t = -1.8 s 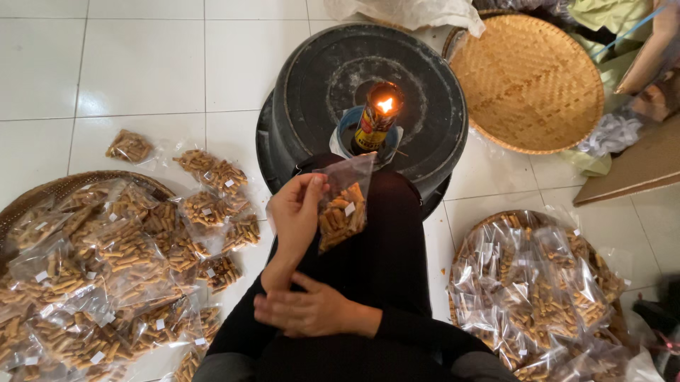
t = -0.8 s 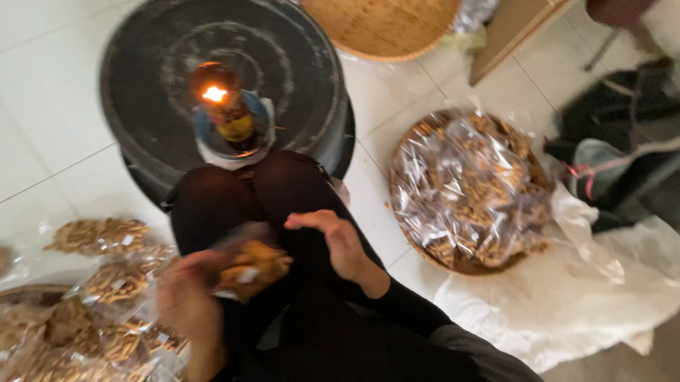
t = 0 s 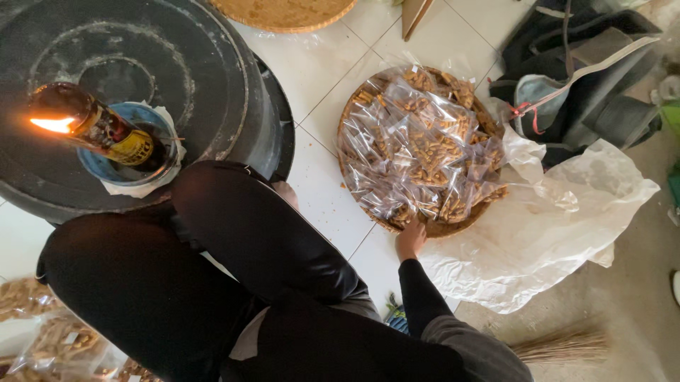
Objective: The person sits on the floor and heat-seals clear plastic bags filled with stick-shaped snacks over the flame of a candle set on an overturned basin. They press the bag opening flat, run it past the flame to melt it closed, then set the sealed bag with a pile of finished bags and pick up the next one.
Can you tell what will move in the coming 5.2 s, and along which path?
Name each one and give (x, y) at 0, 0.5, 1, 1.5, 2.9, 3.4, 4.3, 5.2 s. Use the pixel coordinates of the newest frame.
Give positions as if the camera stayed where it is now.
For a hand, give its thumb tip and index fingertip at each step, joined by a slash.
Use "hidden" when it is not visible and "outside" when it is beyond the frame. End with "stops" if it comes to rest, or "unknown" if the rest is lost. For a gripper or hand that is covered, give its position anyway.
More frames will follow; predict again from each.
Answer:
woven tray full of snack bags: (422, 152) (421, 152) (399, 144) stops
clear bag of snack sticks: hidden hidden hidden hidden (257, 201) (229, 218) (238, 260) (241, 239)
left hand: (222, 221)/(218, 220) (179, 239)/(171, 238) (139, 256)/(124, 259) (120, 277)/(98, 281) (295, 256)/(221, 194) (230, 252)/(209, 218) (195, 264)/(191, 216) (214, 220)/(203, 208)
right hand: (409, 218)/(416, 207) (371, 220)/(372, 215) (310, 169)/(322, 164) (405, 100)/(407, 103) (309, 188)/(312, 178) (250, 245)/(236, 206) (260, 239)/(198, 222) (250, 195)/(236, 193)

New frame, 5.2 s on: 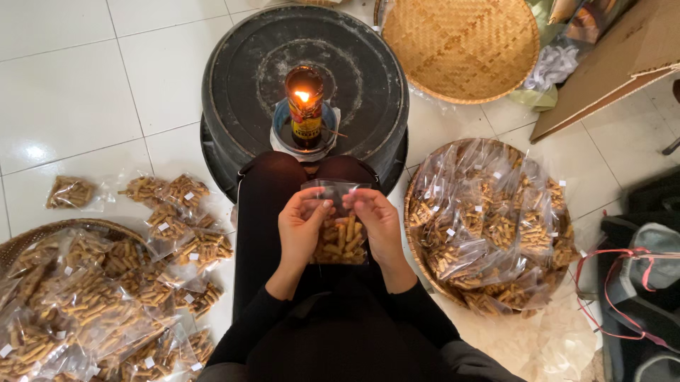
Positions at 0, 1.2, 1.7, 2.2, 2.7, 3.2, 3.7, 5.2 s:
clear bag of snack sticks: (338, 228) (329, 218) (327, 216) (328, 218) (327, 221) (328, 221) (331, 210) (328, 222)
left hand: (327, 203)/(323, 191) (309, 191)/(303, 184) (301, 182)/(302, 179) (320, 178)/(317, 179) (314, 181)/(312, 183) (316, 178)/(312, 176) (318, 177)/(317, 182) (316, 182)/(316, 181)
right hand: (364, 198)/(353, 192) (352, 182)/(353, 174) (344, 174)/(345, 174) (340, 175)/(344, 177) (324, 179)/(327, 179) (300, 189)/(297, 170) (251, 229)/(239, 224) (322, 180)/(325, 180)

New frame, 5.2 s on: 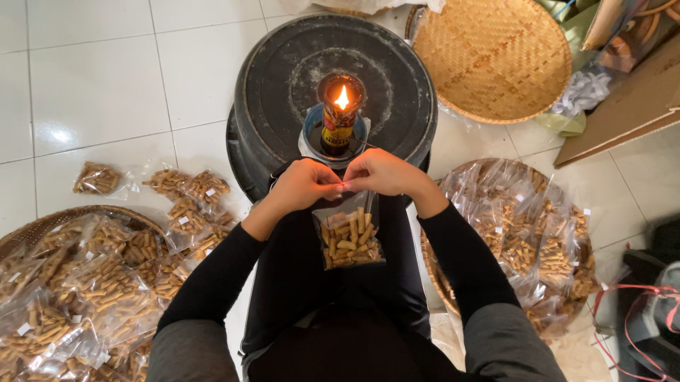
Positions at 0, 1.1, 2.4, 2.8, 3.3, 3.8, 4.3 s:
clear bag of snack sticks: (348, 230) (347, 231) (341, 240) (339, 243) (342, 236) (346, 199) (344, 182)
left hand: (340, 190)/(339, 189) (319, 193)/(318, 193) (309, 206)/(305, 205) (333, 203)/(327, 210) (339, 196)/(339, 196) (340, 155)/(339, 156) (330, 135)/(334, 142)
right hand: (347, 188)/(349, 188) (347, 188)/(346, 190) (339, 197)/(339, 197) (342, 197)/(343, 198) (360, 186)/(362, 190) (358, 146)/(347, 147) (354, 129)/(349, 133)

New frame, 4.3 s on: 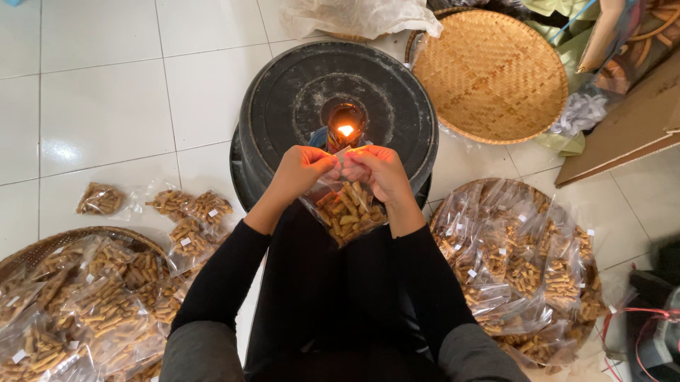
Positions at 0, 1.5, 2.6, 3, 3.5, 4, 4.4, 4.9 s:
clear bag of snack sticks: (346, 204) (351, 195) (355, 189) (356, 188) (359, 184) (362, 182) (365, 181) (367, 180)
left hand: (333, 158)/(337, 165) (336, 152)/(340, 159) (331, 148)/(335, 155) (329, 146)/(332, 155) stops
right hand: (357, 151)/(351, 155) (365, 141)/(359, 146) (371, 132)/(365, 137) (372, 132)/(369, 137) (376, 130)/(375, 135) (382, 129)/(381, 135) (385, 128)/(384, 133) (390, 128)/(389, 133)

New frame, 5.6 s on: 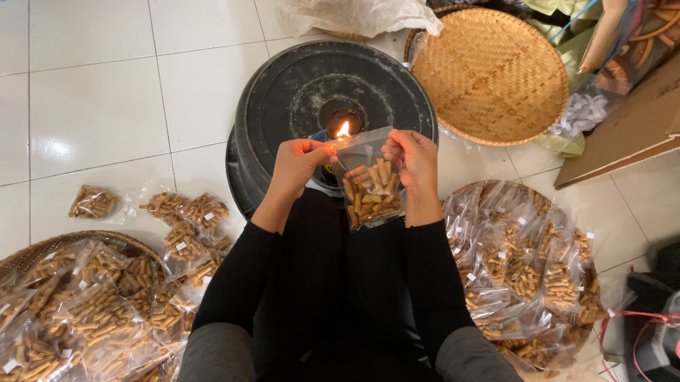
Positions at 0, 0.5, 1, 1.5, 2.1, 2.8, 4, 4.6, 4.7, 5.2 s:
left hand: (330, 151)/(332, 150) (335, 148)/(337, 150) (341, 148)/(341, 151) (345, 147)/(345, 153) (340, 149)/(341, 152) (326, 153)/(327, 155) (338, 147)/(340, 151) (337, 148)/(339, 152) (333, 150)/(335, 152) (312, 162)/(314, 162)
right hand: (397, 131)/(395, 136) (404, 132)/(401, 136) (410, 133)/(408, 137) (415, 134)/(413, 138) (410, 133)/(408, 137) (395, 131)/(394, 136) (407, 130)/(405, 134) (407, 129)/(406, 133) (403, 128)/(402, 133) (380, 129)/(378, 133)

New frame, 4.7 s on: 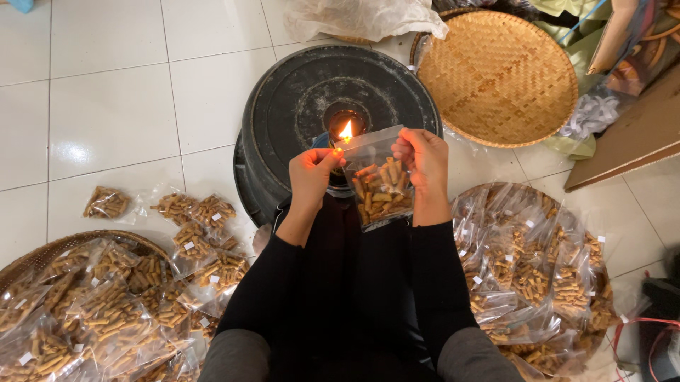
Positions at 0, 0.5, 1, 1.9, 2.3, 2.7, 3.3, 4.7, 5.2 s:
clear bag of snack sticks: (378, 181) (360, 183) (352, 189) (377, 235) (379, 237) (374, 238) (374, 241) (361, 231) hidden
left hand: (337, 151)/(339, 154) (316, 164)/(318, 163) (304, 176)/(306, 177) (347, 225)/(337, 226) (353, 228)/(338, 224) (345, 228)/(334, 228) (353, 234)/(342, 232) (315, 222)/(306, 224) (86, 267)/(84, 273)
right hand: (407, 129)/(405, 134) (383, 130)/(382, 135) (370, 135)/(368, 140) (412, 247)/(437, 220) (347, 272)/(349, 214) (385, 257)/(391, 205) (358, 241)/(366, 220) (437, 225)/(440, 221) (493, 264)/(496, 265)

